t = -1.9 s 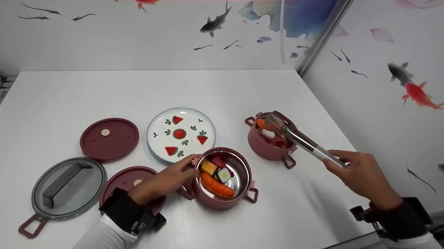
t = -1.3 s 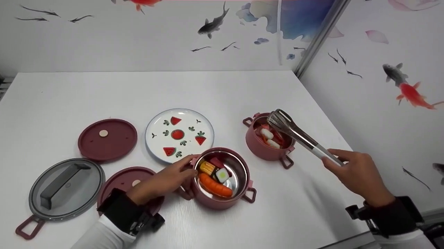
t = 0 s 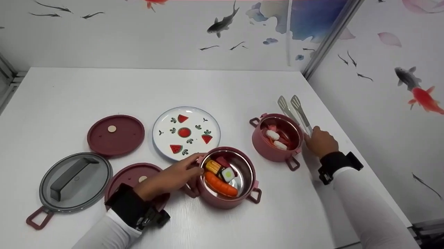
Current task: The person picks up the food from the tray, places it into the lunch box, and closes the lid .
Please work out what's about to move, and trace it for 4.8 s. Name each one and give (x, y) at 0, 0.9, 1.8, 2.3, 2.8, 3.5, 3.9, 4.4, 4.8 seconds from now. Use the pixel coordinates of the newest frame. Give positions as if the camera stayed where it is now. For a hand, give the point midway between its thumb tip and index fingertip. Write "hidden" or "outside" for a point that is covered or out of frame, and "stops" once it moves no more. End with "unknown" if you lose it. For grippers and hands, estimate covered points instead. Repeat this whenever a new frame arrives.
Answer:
maroon inner lid with white knob: (116, 136) (119, 133) (135, 115) (219, 167) (233, 177) (232, 175) (231, 174) stops
left hand: (212, 164) (139, 145) (143, 141) (218, 196) (238, 198) (235, 157) (231, 158) (230, 159) (193, 150)
right hand: (311, 138) (305, 136) (302, 133) (272, 134) (244, 152) (236, 147) (227, 153) (225, 155) (224, 155)

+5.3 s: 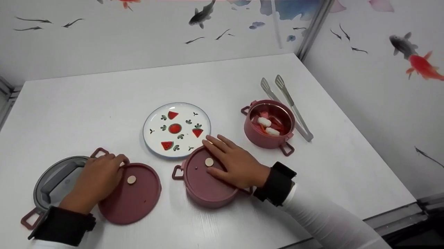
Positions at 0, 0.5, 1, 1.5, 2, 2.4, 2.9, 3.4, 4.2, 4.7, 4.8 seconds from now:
maroon inner lid with white knob: (130, 193) (131, 167) (207, 130) (265, 113) (270, 116) (268, 117) (259, 116) (258, 116) (250, 118) (253, 122) (253, 122)
left hand: (130, 168) (122, 148) (192, 115) (250, 102) (258, 108) (260, 107) (261, 110) (261, 110) (246, 106) (236, 117) (236, 117)
right hand: (208, 155) (209, 154) (244, 111) (282, 98) (281, 102) (279, 105) (268, 105) (266, 105) (254, 105) (276, 111) (278, 116)

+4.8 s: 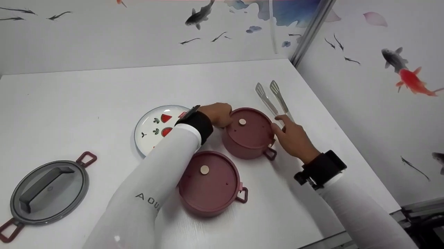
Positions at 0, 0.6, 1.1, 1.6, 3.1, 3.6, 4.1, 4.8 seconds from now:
maroon inner lid with white knob: (248, 128) (246, 122) (220, 156) (213, 170) (216, 153) stops
pink lunch box tier with sushi: (247, 136) (244, 129) (218, 164) (212, 177) (215, 161) stops
left hand: (231, 123) (228, 110) (204, 139) (199, 150) (183, 175) (198, 130) (201, 134) (198, 136)
right hand: (273, 123) (267, 123) (247, 147) (238, 157) (244, 163) (236, 128) (233, 134) (233, 136)

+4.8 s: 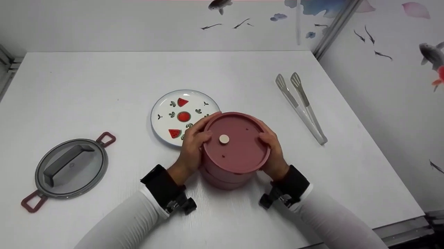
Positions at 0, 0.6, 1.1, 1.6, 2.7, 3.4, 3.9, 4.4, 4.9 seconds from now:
gray transparent lid with handle: (71, 167) (71, 167) (66, 169) (124, 141) (242, 142) stops
left hand: (218, 124) (167, 121) (72, 156) (136, 119) (258, 124) (247, 119) (241, 121) (233, 128) (230, 131)
right hand: (253, 125) (255, 126) (254, 126) (254, 126) (264, 113) (259, 115) (250, 120) (251, 123) (252, 117)

